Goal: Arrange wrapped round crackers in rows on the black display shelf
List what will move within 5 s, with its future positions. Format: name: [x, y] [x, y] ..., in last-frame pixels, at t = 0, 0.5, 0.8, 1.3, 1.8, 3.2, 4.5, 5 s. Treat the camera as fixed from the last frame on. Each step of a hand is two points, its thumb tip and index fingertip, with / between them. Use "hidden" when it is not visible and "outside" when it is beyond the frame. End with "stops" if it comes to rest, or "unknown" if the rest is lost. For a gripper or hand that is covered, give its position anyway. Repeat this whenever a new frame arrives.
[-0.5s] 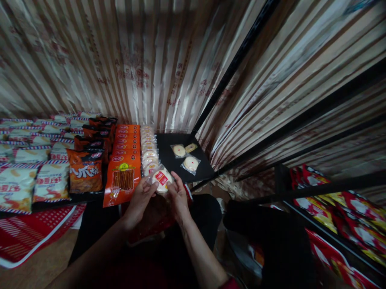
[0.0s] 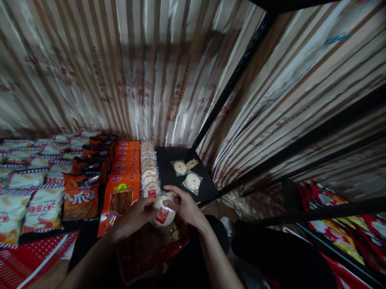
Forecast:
wrapped round cracker with red label: [163, 211] [162, 189] [168, 185] [171, 176] [173, 167] [161, 147] stops
left hand: [162, 210]/[165, 204] [163, 185]/[161, 187] [170, 182]/[168, 185] [168, 177]/[165, 180] [168, 166]/[167, 168] [168, 150]/[166, 150] [170, 152]/[171, 150] unknown
right hand: [164, 202]/[162, 188] [168, 190]/[168, 187] [175, 185]/[174, 181] [177, 180]/[178, 175] [177, 168]/[178, 166] [165, 149]/[165, 148] unknown

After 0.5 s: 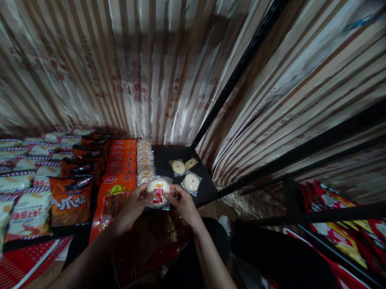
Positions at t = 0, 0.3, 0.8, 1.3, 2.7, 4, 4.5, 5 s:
wrapped round cracker with red label: [158, 193] [165, 189] [168, 178] [171, 168] [159, 147] stops
left hand: [159, 191]/[156, 191] [166, 187]/[164, 189] [165, 180]/[162, 184] [165, 168]/[164, 170] [165, 150]/[164, 149] [168, 152]/[169, 149] unknown
right hand: [164, 195]/[164, 192] [172, 190]/[171, 184] [174, 184]/[176, 178] [175, 170]/[176, 167] [163, 148]/[163, 147] unknown

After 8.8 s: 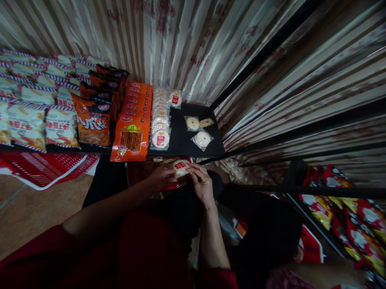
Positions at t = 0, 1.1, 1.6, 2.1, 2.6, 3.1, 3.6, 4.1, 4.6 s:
wrapped round cracker with red label: [181, 168] [192, 158] [194, 143] [191, 120] [182, 107] [179, 101] stops
left hand: [178, 171]/[177, 169] [190, 167]/[187, 162] [186, 150]/[183, 140] [192, 132]/[193, 123] [193, 115]/[192, 109] [189, 108]/[187, 105] [185, 107]/[183, 106] stops
right hand: [192, 172]/[186, 171] [202, 158]/[207, 153] [202, 143]/[203, 139] [196, 119]/[196, 117] [188, 107]/[187, 104] [185, 103]/[185, 99] [183, 101]/[182, 100] stops

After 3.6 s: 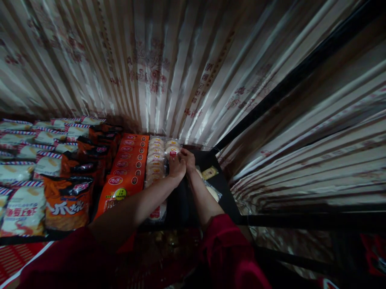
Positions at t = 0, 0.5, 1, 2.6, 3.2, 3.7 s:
left hand: [182, 160]/[179, 156] [182, 160]/[177, 155] [182, 160]/[179, 155] [187, 177]/[185, 172] [193, 198]/[192, 189] [186, 284]/[187, 260]
right hand: [179, 152]/[178, 149] [178, 152]/[178, 148] [179, 152]/[178, 149] [181, 166]/[180, 160] [187, 178]/[185, 175] [183, 237]/[180, 228]

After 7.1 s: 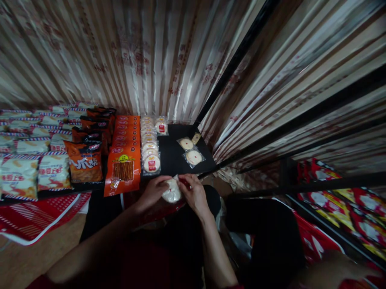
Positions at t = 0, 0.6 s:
wrapped round white cracker: [172, 190] [173, 177]
left hand: [169, 186]/[172, 180] [175, 170]/[169, 161]

